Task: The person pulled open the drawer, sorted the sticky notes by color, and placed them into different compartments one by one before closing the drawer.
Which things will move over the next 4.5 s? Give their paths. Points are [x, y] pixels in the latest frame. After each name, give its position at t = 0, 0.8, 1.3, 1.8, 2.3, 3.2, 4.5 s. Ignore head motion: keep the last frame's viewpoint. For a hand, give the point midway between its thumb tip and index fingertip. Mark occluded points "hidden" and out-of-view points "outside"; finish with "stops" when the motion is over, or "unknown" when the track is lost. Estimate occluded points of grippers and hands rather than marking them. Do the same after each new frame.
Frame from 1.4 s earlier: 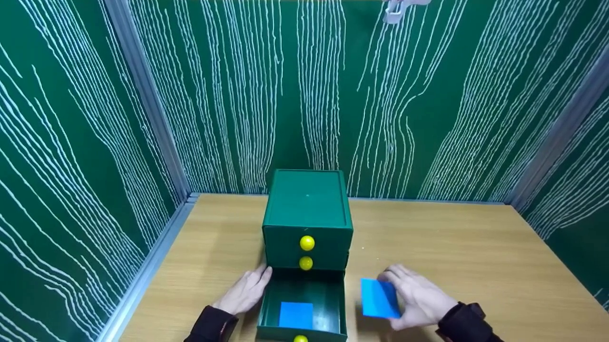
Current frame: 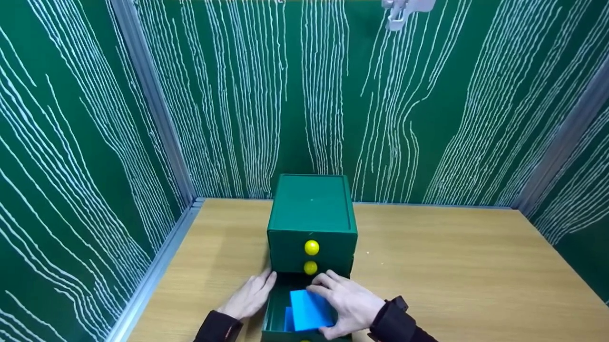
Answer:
green drawer with yellow knob: [305, 314] [305, 314] [309, 311] [310, 298] [310, 288] [310, 281] [311, 283]
right hand: [323, 306] [334, 317] [359, 320] [368, 306] [368, 287] [370, 280] [389, 292]

